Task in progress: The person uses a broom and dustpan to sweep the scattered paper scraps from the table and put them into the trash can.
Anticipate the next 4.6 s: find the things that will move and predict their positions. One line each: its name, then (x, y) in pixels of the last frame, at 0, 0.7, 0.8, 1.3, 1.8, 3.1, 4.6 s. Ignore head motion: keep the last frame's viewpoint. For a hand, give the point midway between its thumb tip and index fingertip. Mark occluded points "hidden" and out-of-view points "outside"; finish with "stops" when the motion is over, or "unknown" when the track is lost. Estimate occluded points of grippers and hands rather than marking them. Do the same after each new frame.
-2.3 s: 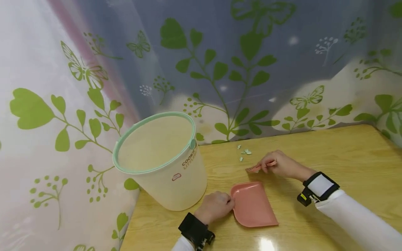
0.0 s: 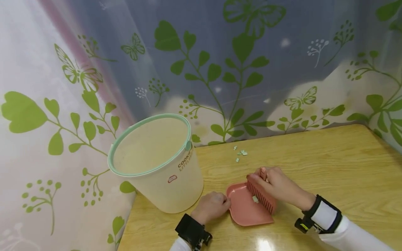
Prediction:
pink dustpan: (247, 206) (248, 203) (249, 204) (248, 203) (248, 203) (248, 198) (248, 198)
small pink hand broom: (261, 190) (242, 153) (238, 154) (243, 165) (255, 160) (267, 182) (260, 154)
pale green paper scrap: (256, 199) (234, 208) stops
pale green paper scrap: (237, 160) (237, 160) (237, 160) (248, 166) (260, 172) (262, 193) (243, 212)
pale green paper scrap: (243, 152) (243, 152) (243, 152) (243, 152) (243, 152) (243, 152) (254, 163)
right hand: (253, 176) (238, 153) (238, 156) (250, 163) (263, 161) (260, 172) (268, 155)

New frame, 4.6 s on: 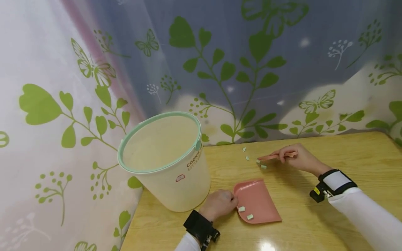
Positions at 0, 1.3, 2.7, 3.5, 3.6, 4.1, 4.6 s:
small pink hand broom: (270, 158) (284, 171) (267, 192) (264, 155) (264, 161) (277, 173) (293, 160)
pale green paper scrap: (263, 167) (278, 186) (249, 211) stops
pale green paper scrap: (258, 162) (259, 161) (259, 161) (259, 161) (261, 164) (271, 180) (276, 188)
right hand: (279, 159) (290, 172) (261, 180) (271, 161) (272, 163) (286, 173) (285, 161)

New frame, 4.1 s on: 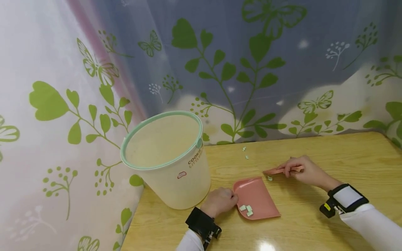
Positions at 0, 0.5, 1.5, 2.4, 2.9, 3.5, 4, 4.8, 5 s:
small pink hand broom: (276, 171) (292, 158) (265, 188) (254, 158) (276, 141) (272, 164) (271, 172) (267, 186) (263, 188)
pale green paper scrap: (270, 178) (275, 186) (256, 201) (249, 203) stops
pale green paper scrap: (246, 157) (246, 157) (246, 157) (246, 157) (246, 157) (271, 170) (275, 179) (266, 195) (260, 198)
right hand: (285, 171) (284, 160) (259, 174) (257, 146) (273, 134) (273, 164) (270, 171) (261, 178) (257, 179)

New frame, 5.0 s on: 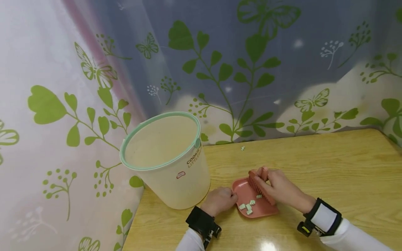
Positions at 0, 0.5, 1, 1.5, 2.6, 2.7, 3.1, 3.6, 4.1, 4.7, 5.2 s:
pink dustpan: (252, 199) (253, 200) (255, 197) (255, 197) (255, 196) (255, 197) (255, 196) (254, 196) (255, 196) (253, 197) (242, 198)
small pink hand broom: (262, 186) (257, 181) (252, 145) (246, 145) (256, 166) (256, 170) (256, 163) (266, 173) (285, 163) (263, 190) (274, 182)
pale green paper scrap: (242, 206) (242, 206) (242, 206) (242, 206) (242, 206) (242, 206) (242, 206) (242, 206) (242, 206) (242, 206) (231, 210)
pale green paper scrap: (249, 212) (249, 212) (249, 212) (249, 212) (249, 212) (249, 212) (249, 212) (249, 212) (249, 212) (249, 212) (238, 215)
pale green paper scrap: (249, 207) (249, 207) (249, 207) (249, 207) (249, 207) (249, 207) (249, 207) (249, 207) (249, 207) (249, 207) (237, 210)
pale green paper scrap: (252, 202) (252, 202) (252, 202) (252, 202) (252, 202) (252, 202) (252, 202) (252, 202) (252, 202) (252, 202) (229, 207)
pale green paper scrap: (259, 197) (246, 200) (246, 200) (246, 200) (246, 200) (246, 200) (246, 200) (246, 200) (246, 200) (246, 200) (234, 203)
pale green paper scrap: (243, 148) (243, 148) (243, 148) hidden hidden hidden (260, 172) (266, 177) (275, 182) (258, 197) (243, 204)
left hand: (231, 195) (231, 195) (231, 195) (232, 195) (231, 195) (230, 195) (232, 195) (231, 195) (231, 195) (230, 195) (220, 197)
right hand: (255, 178) (255, 164) (255, 147) (246, 148) (256, 163) (256, 167) (256, 162) (267, 171) (276, 164) (257, 178) (273, 167)

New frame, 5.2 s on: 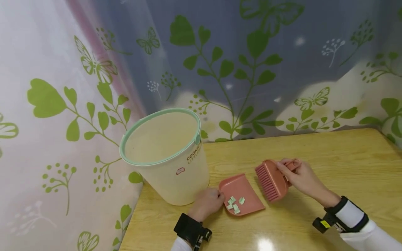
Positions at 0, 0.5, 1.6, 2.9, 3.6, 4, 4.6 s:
pink dustpan: (241, 195) (232, 186) (199, 127) (166, 131) (169, 134) (169, 132) (169, 109)
small pink hand broom: (273, 179) (282, 184) (279, 187) stops
pale green paper scrap: (230, 206) (223, 199) (191, 142) (167, 152) hidden hidden hidden
pale green paper scrap: (237, 211) (231, 203) (200, 144) hidden hidden hidden hidden
pale green paper scrap: (236, 207) (228, 199) (198, 140) hidden hidden hidden hidden
pale green paper scrap: (231, 202) (223, 195) (189, 138) hidden hidden hidden hidden
pale green paper scrap: (233, 199) (225, 191) (192, 134) hidden hidden hidden hidden
pale green paper scrap: (242, 201) (235, 191) (203, 131) (178, 145) hidden hidden hidden
left hand: (219, 194) (210, 190) (172, 139) (155, 144) (156, 142) (157, 140) (158, 132)
right hand: (272, 165) (278, 167) (277, 168) (278, 169) stops

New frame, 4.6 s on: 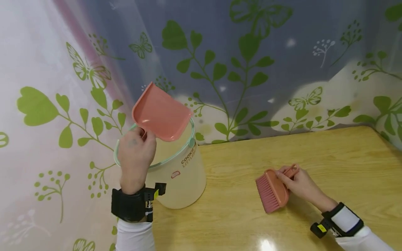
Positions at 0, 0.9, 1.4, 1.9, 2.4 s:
pink dustpan: (161, 113) (228, 157) (250, 195) (262, 205) (256, 205)
small pink hand broom: (273, 190) (273, 190) (282, 188) (277, 183) (262, 201)
left hand: (151, 136) (205, 170) (225, 195) (238, 199) (240, 199)
right hand: (272, 173) (273, 173) (281, 174) (275, 184) (258, 217)

